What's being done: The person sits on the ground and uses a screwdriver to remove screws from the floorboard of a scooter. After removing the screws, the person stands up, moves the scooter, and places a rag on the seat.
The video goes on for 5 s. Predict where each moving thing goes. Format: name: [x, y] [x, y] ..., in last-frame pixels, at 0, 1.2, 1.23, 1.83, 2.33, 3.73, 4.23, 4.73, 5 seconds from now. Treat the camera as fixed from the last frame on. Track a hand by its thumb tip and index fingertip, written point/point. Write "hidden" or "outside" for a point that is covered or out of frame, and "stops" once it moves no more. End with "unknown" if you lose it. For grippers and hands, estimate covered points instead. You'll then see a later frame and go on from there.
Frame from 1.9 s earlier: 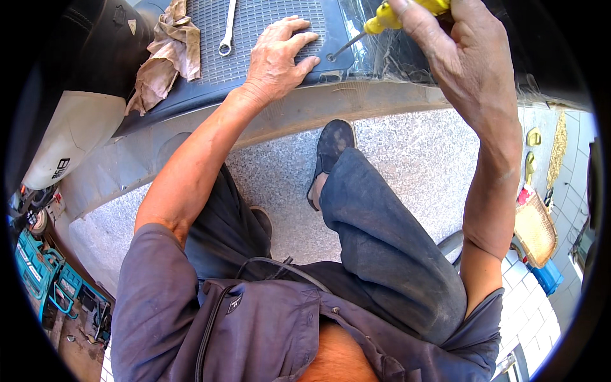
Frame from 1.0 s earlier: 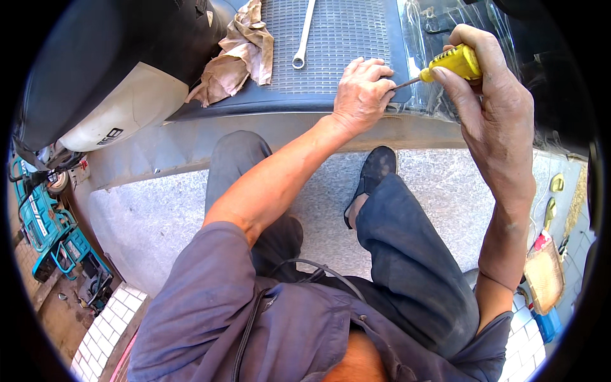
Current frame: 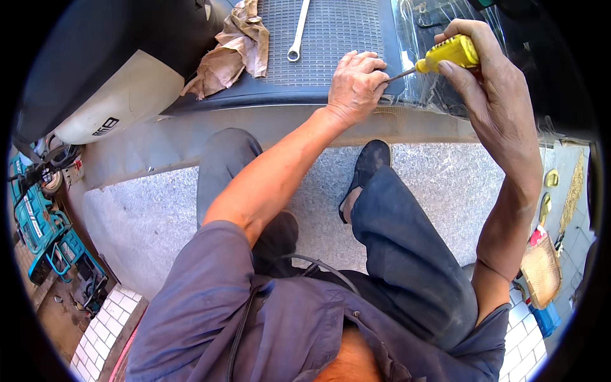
yellow-handled screwdriver: [435, 60] [439, 53] [440, 54] [437, 52] [436, 52] [431, 47] outside stops
left hand: [383, 84]/[385, 79] [366, 100]/[363, 60] [366, 100]/[363, 60] [368, 100]/[364, 59] [367, 99]/[362, 59] [363, 99]/[362, 63] [294, 52]/[286, 33] [293, 51]/[289, 29] [293, 51]/[290, 30]
right hand: [443, 67]/[440, 34] [446, 56]/[465, 36] [447, 55]/[466, 34] [437, 51]/[454, 24] [439, 54]/[461, 35] [423, 59]/[432, 24] outside outside outside

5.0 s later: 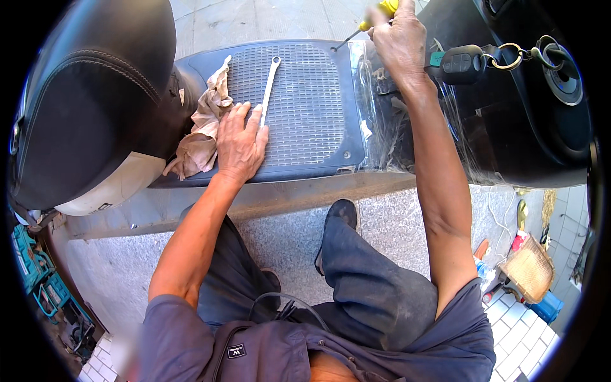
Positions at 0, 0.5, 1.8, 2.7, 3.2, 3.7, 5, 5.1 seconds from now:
yellow-handled screwdriver: [368, 22] [369, 22] [371, 24] [351, 17] [349, 13] [349, 14] [378, 18] [377, 18]
right hand: [376, 9]/[391, 3] [380, 12]/[394, 5] [382, 15]/[396, 14] [353, 0]/outside outside outside [378, 2]/outside [378, 2]/outside

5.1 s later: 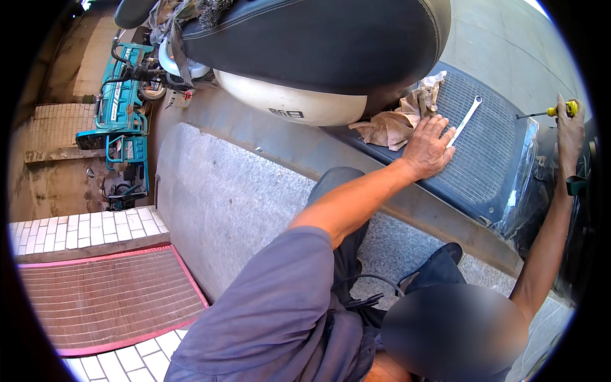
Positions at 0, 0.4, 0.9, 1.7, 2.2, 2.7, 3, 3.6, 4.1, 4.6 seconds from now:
yellow-handled screwdriver: [555, 111] [552, 107] [545, 86] [554, 111] [558, 113] [555, 101] [557, 104] [554, 103] stops
right hand: [560, 98]/[569, 99] [557, 98]/[563, 89] [536, 80]/[548, 80] [565, 102]/[570, 109] [561, 98]/[569, 103] [551, 91]/[562, 100] [553, 94]/[562, 101] [550, 95]/[559, 101] [553, 97]/[561, 103] [548, 94]/[556, 100]

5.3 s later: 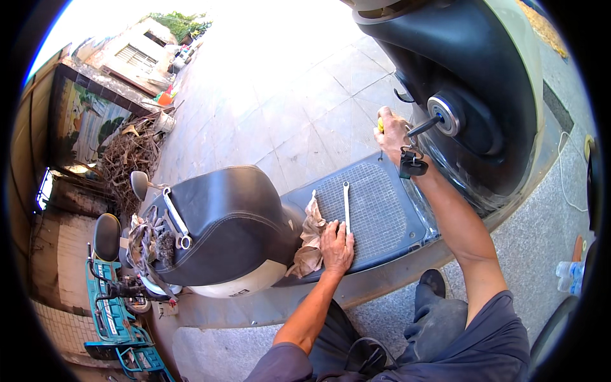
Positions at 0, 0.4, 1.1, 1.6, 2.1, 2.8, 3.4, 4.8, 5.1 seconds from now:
yellow-handled screwdriver: [380, 127] [386, 131] [385, 135] [386, 137] [380, 138] [375, 141] [373, 140] [395, 159] [394, 168]
beige stained rag: [308, 239] [308, 239] [308, 239] [308, 239] [308, 239] [308, 239] [308, 239] [319, 227] [321, 204]
right hand: [378, 127]/[384, 120] [381, 121]/[389, 112] [384, 118]/[392, 116] [382, 121]/[389, 117] [375, 127]/[383, 120] [364, 130]/[374, 123] [362, 123]/[371, 110] [392, 163]/[396, 154] [391, 170]/[394, 161]

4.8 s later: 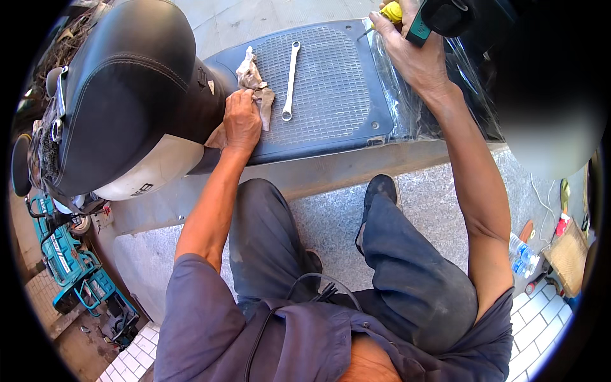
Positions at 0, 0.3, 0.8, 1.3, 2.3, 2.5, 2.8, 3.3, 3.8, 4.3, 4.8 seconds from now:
yellow-handled screwdriver: [386, 16] [382, 24] [359, 66] [335, 90] [349, 99] [367, 102] [361, 99] [344, 213] [377, 231] [277, 223] [269, 205]
small silver ring wrench: [291, 80] [291, 80] [291, 80] [291, 80] [329, 73] [342, 76] [338, 90] [294, 178] [343, 198] [260, 195] [266, 204]
beige stained rag: [250, 94] [258, 64] [242, 110] [259, 99] [308, 108] [324, 130] [62, 134] [91, 97] [101, 91] [85, 108] [86, 148]
left hand: [252, 101]/[253, 91] [262, 71]/[261, 57] [242, 127]/[242, 124] [267, 103]/[259, 92] [330, 112]/[335, 99] [314, 121]/[319, 115] [38, 178]/[33, 164] [57, 118]/[62, 113] [65, 112]/[64, 104] [58, 126]/[58, 115] [55, 161]/[55, 150]
right hand: [379, 20]/[388, 11] [376, 26]/[385, 16] [357, 78]/[359, 60] [332, 105]/[342, 92] [332, 76]/[330, 85] [349, 82]/[349, 86] [342, 98]/[339, 90] [301, 245]/[297, 212] [332, 255]/[340, 230] [245, 226]/[263, 236] [246, 211]/[267, 223]

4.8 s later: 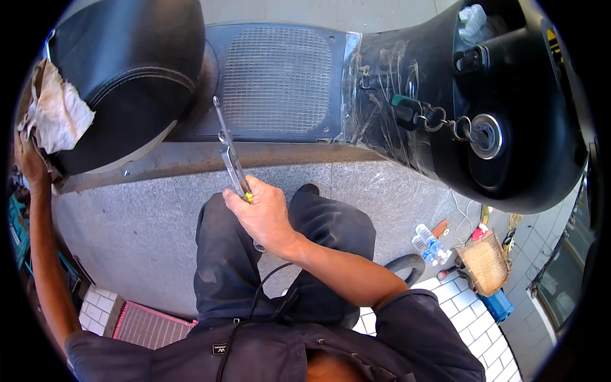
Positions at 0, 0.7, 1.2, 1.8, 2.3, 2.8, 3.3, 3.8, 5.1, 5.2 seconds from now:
yellow-handled screwdriver: [244, 189] [270, 204] [123, 196] [60, 199] [46, 119] [43, 115] [72, 80] [71, 99] [125, 280] [100, 287]
small silver ring wrench: [238, 184] [262, 195] [64, 182] [21, 187] [41, 109] [33, 118] [56, 96] [57, 100] [73, 279] [60, 288]
beige stained rag: [55, 113] [70, 96] [56, 97] hidden [33, 91] [34, 93] [42, 93] [46, 93] hidden hidden
large silver ring wrench: [58, 50] [58, 50] [58, 50] [58, 50] [58, 50] [58, 50] [75, 71] [75, 81] [108, 263] [84, 271]
steel wool scrubber: [38, 123] [38, 123] [38, 123] [38, 123] [38, 123] hidden hidden hidden [148, 344] [130, 350]
right hand: [228, 193]/[241, 201] [252, 203]/[255, 213] [111, 162]/[119, 185] [53, 175]/[65, 200] [43, 140]/[50, 102] [46, 136]/[44, 102] [66, 110]/[67, 79] [64, 114]/[68, 95] [129, 297]/[135, 293] [110, 308]/[114, 303]

